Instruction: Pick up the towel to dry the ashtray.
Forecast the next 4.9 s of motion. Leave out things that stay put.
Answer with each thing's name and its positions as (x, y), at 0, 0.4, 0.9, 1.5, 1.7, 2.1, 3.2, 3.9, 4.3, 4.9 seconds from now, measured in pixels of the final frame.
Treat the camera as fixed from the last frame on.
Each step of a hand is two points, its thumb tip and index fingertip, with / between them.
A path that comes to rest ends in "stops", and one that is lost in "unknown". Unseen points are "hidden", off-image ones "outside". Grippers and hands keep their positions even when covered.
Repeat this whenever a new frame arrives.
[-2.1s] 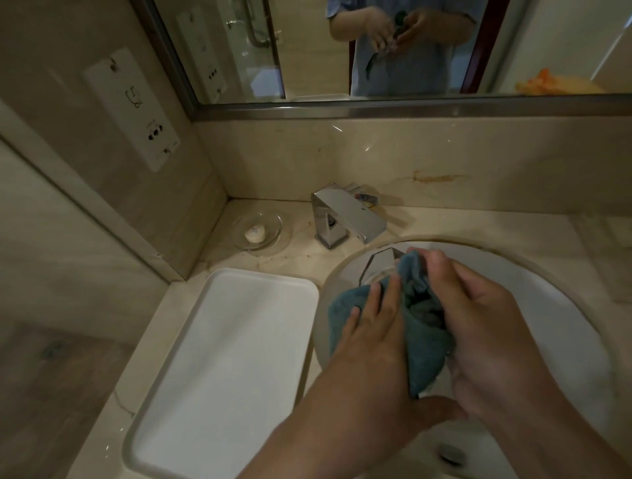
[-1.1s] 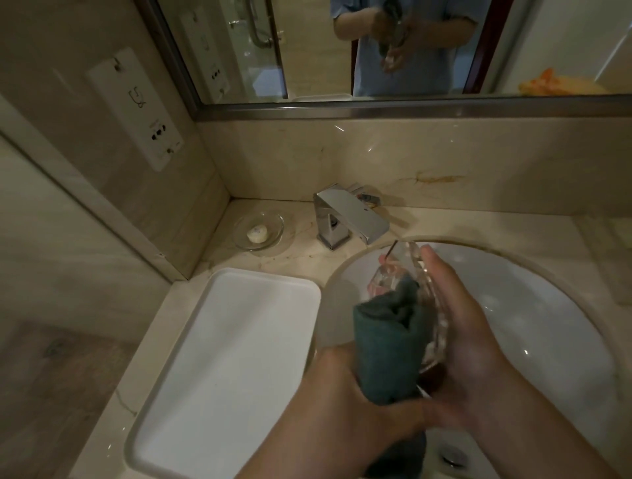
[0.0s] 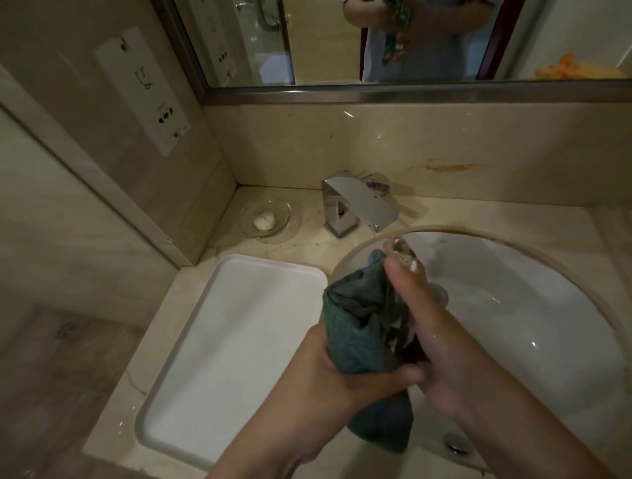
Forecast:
teal cloth towel: (365, 341) (376, 354) (327, 320) (347, 347) (345, 315) (324, 337) (388, 283) (410, 313) (395, 298) (375, 351)
clear glass ashtray: (403, 291) (407, 310) (410, 301) (410, 302) (415, 293) (424, 301) (434, 284) (435, 272) (436, 265) (428, 233)
left hand: (423, 375)/(420, 300) (422, 367)/(407, 363) (373, 346)/(361, 287) (393, 322)/(394, 271) (387, 289)/(374, 257) (395, 326)/(371, 315) (393, 335)/(400, 213) (391, 341)/(448, 257) (403, 330)/(366, 222) (436, 429)/(416, 363)
right hand: (384, 266)/(351, 256) (409, 256)/(378, 252) (407, 246)/(377, 238) (428, 270)/(415, 219) (431, 279)/(409, 248) (413, 310)/(431, 246) (375, 314)/(395, 267) (418, 281)/(350, 273) (384, 279)/(400, 248) (452, 213)/(461, 161)

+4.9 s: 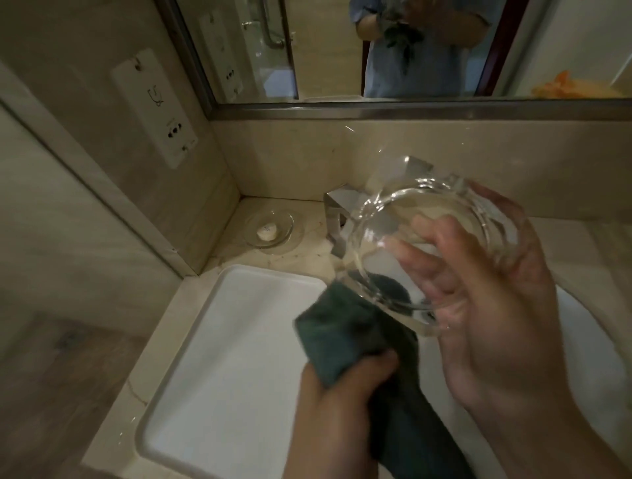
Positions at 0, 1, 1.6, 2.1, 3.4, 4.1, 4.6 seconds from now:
teal cloth towel: (375, 360) (348, 262) (335, 293) (300, 253) (356, 272) (352, 303) (342, 373)
clear glass ashtray: (425, 247) (402, 283) (373, 265) (370, 249) (394, 218) (391, 238) (325, 291)
left hand: (433, 437)/(414, 373) (386, 274)/(384, 269) (292, 204)/(359, 207) (330, 195)/(338, 197) (432, 273)/(368, 210) (349, 239)/(374, 239) (273, 245)/(364, 265)
right hand: (446, 229)/(455, 180) (368, 305)/(352, 271) (338, 296)/(343, 268) (346, 284)/(357, 268) (400, 247)/(377, 228) (381, 261)/(375, 235) (335, 329)/(316, 277)

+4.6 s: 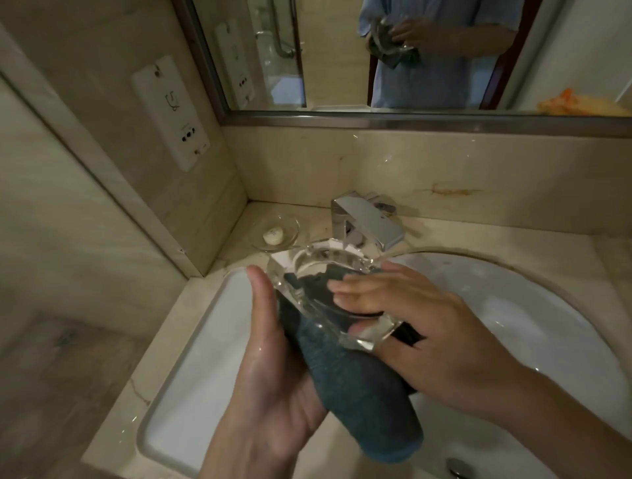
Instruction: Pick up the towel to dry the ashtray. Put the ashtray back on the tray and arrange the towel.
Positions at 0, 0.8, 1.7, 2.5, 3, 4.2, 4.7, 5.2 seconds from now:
teal cloth towel: (351, 375) (318, 304) (374, 306) (339, 365) (283, 382) (117, 391) (124, 395) (146, 374)
clear glass ashtray: (336, 294) (353, 294) (367, 266) (358, 276) (334, 320) (259, 317) stops
left hand: (287, 248)/(373, 271) (332, 299)/(342, 272) (378, 317)/(375, 239) (330, 387)/(381, 349) (273, 393)/(319, 327) (107, 388)/(144, 359) (126, 389)/(145, 357) (141, 402)/(186, 335)
right hand: (345, 331)/(327, 280) (416, 310)/(371, 247) (399, 285)/(396, 238) (387, 301)/(369, 248) (341, 329)/(342, 284) (282, 307)/(280, 295) (288, 309)/(291, 305) (249, 286)/(224, 306)

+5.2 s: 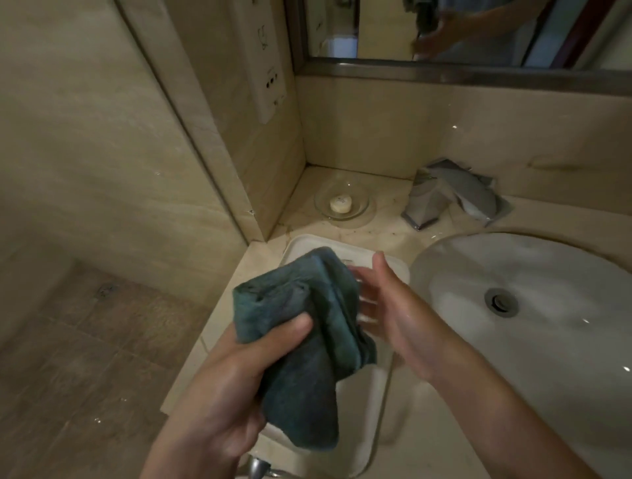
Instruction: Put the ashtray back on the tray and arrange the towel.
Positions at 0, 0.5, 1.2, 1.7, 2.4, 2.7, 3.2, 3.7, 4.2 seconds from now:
teal cloth towel: (304, 341) (550, 294) outside (607, 280) (626, 285) (588, 311) (605, 279) (628, 331) outside
left hand: (330, 374)/(324, 300) (569, 286)/(552, 222) (532, 215)/(571, 171) (532, 259)/(534, 270) (580, 289)/(564, 310) (580, 263)/(563, 243) (598, 305)/outside outside/(607, 254) outside/(590, 270)
right hand: (367, 253)/(328, 272) (610, 259)/(527, 259) outside outside outside (606, 255)/(584, 277) outside/(603, 272) outside/(604, 281) outside

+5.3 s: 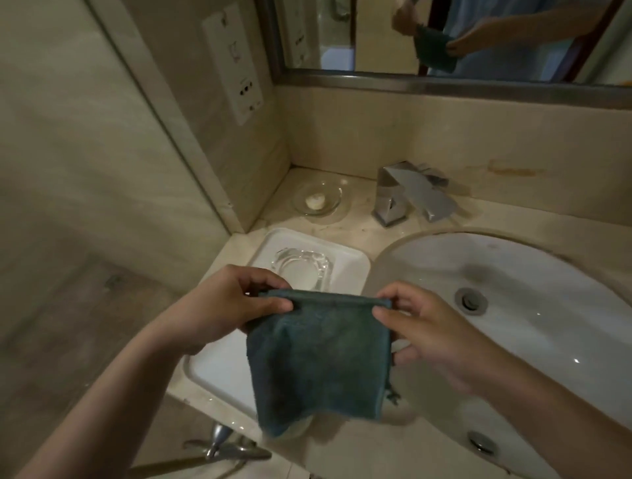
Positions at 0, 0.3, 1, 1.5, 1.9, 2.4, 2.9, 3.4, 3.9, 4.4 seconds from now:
teal cloth towel: (319, 358) (283, 336) (250, 373) (272, 352) (269, 363) (269, 365) (274, 358) (274, 358) (274, 358) (270, 355)
left hand: (295, 305)/(298, 302) (260, 293)/(268, 279) (226, 328)/(239, 319) (244, 313)/(251, 305) (223, 363)/(233, 352) (236, 357)/(239, 321) (276, 279)/(267, 274) (272, 276)/(268, 272) (267, 273)/(261, 268) (238, 317)/(242, 312)
right hand: (369, 304)/(366, 307) (323, 306)/(321, 305) (295, 339)/(298, 333) (318, 338)/(306, 325) (308, 387)/(298, 383) (294, 371)/(283, 376) (319, 283)/(325, 270) (315, 296)/(309, 295) (316, 299)/(318, 298) (300, 344)/(299, 322)

